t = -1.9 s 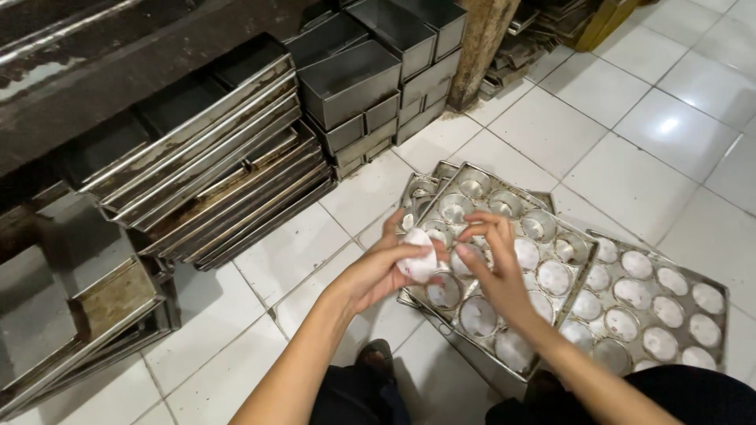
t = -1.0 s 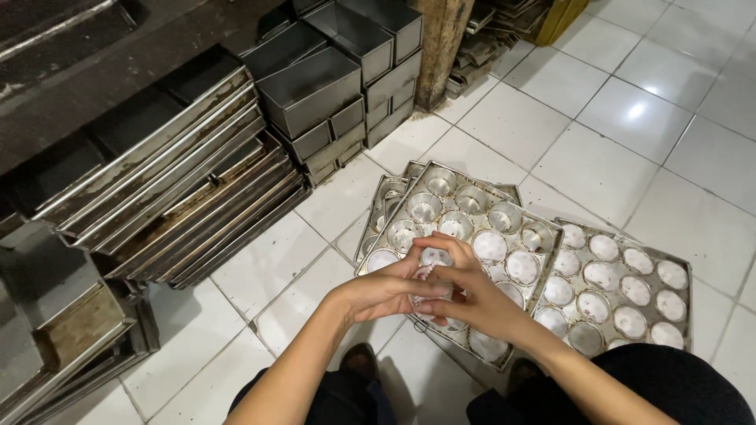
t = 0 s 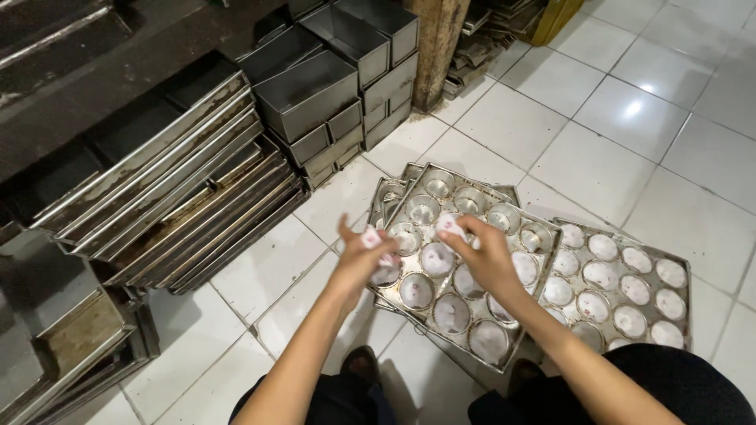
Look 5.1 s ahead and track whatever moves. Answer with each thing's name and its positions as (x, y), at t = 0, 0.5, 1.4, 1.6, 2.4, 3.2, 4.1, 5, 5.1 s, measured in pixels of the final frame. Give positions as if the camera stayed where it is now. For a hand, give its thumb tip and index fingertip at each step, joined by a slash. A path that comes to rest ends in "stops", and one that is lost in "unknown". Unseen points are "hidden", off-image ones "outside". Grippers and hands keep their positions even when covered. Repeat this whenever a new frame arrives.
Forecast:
stack of floral paper cupcake liners: (377, 244) (374, 237) (440, 276) (435, 269) (406, 251) (383, 242) (473, 266) (456, 255) (457, 254)
floral paper cupcake liner: (450, 228) (432, 230) (407, 233) stops
floral paper cupcake liner: hidden hidden hidden hidden (455, 249) (423, 210) (430, 202) stops
left hand: (398, 247)/(349, 226) (384, 226)/(349, 215) (452, 287)/(446, 223) (446, 289)/(431, 223) (423, 255)/(396, 219) (392, 226)/(357, 222) (487, 279)/(476, 222) (468, 281)/(447, 213) (472, 283)/(448, 212)
right hand: (439, 240)/(447, 238) (409, 248)/(406, 241) (429, 305)/(434, 289) (434, 295)/(439, 288) (451, 251)/(461, 259) (421, 224)/(421, 214) (458, 295)/(467, 282) (470, 269)/(463, 264) (468, 270)/(463, 266)

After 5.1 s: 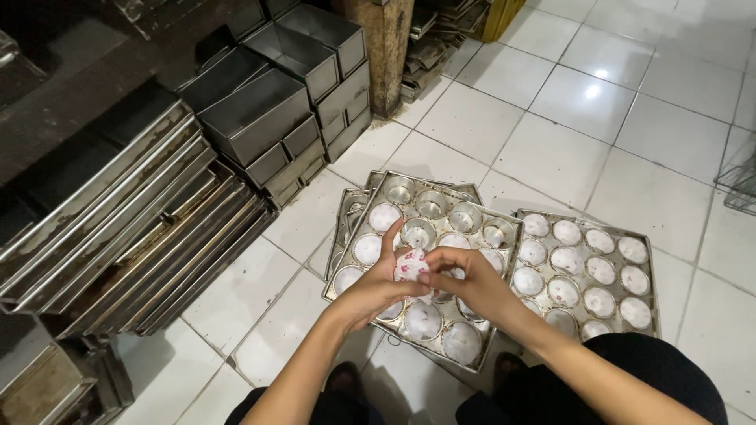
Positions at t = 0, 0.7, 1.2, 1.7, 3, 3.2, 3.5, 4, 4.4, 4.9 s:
stack of floral paper cupcake liners: (410, 266) (403, 256) (411, 256) (413, 253) (430, 261) (422, 250) (421, 249) (401, 247) (376, 253) (389, 254)
floral paper cupcake liner: hidden (499, 225) (485, 236) (488, 237) (491, 229) stops
floral paper cupcake liner: hidden hidden hidden hidden hidden hidden (434, 240) (476, 201) (452, 219) (456, 214)
left hand: (426, 293)/(399, 223) (420, 244)/(377, 236) (424, 235)/(385, 233) (420, 229)/(391, 231) (442, 273)/(429, 225) (434, 270)/(418, 213) (432, 272)/(416, 209) (419, 241)/(382, 225) (390, 238)/(348, 234) (391, 234)/(368, 226)
right hand: (422, 281)/(417, 277) (505, 242)/(499, 239) (487, 252)/(485, 249) (491, 265)/(479, 240) (426, 286)/(427, 278) (440, 263)/(437, 259) (438, 261)/(434, 261) (472, 208)/(474, 205) (457, 240)/(448, 228) (452, 213)/(451, 206)

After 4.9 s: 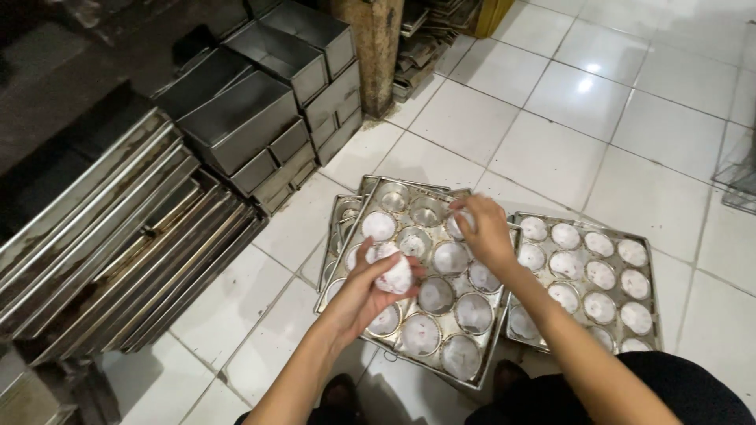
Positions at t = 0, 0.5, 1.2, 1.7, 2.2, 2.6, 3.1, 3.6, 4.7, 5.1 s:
stack of floral paper cupcake liners: (392, 272) (418, 296) (408, 278) (391, 272) (363, 273) (344, 268) (367, 273) (402, 292) (388, 274) (393, 277)
floral paper cupcake liner: hidden hidden hidden (441, 292) (435, 208) (423, 207) (423, 218) stops
left hand: (395, 254)/(369, 240) (422, 300)/(419, 249) (423, 294)/(401, 235) (416, 280)/(398, 235) (383, 269)/(354, 248) (361, 263)/(334, 245) (371, 266)/(350, 240) (405, 309)/(398, 250) (408, 283)/(391, 233) (404, 271)/(405, 261)
right hand: (458, 222)/(456, 215) (406, 323)/(423, 313) (426, 290)/(423, 288) (436, 271)/(435, 272) (436, 218)/(440, 216) (439, 231)/(427, 222) (427, 229)/(419, 216) (393, 326)/(405, 325) (423, 273)/(429, 281) (442, 251)/(435, 257)

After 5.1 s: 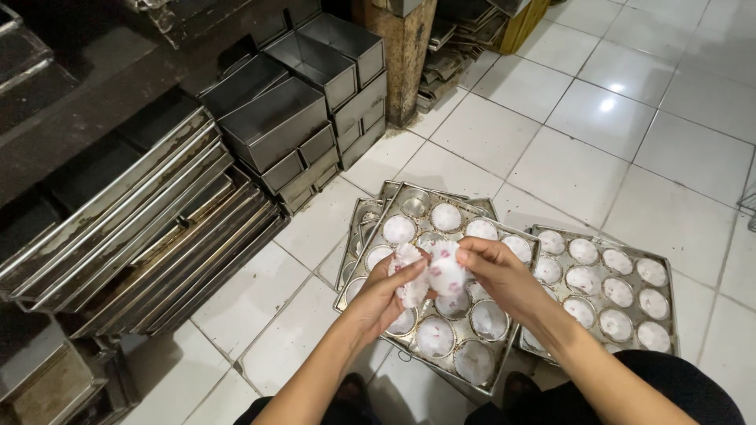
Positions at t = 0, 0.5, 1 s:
stack of floral paper cupcake liners: (410, 273) (392, 266) (363, 282)
floral paper cupcake liner: (445, 268) (446, 265) (421, 210)
left hand: (421, 267)/(422, 258) (412, 259)/(405, 242) (371, 261)/(370, 254)
right hand: (458, 249)/(450, 256) (461, 253)/(451, 251) (436, 225)/(424, 218)

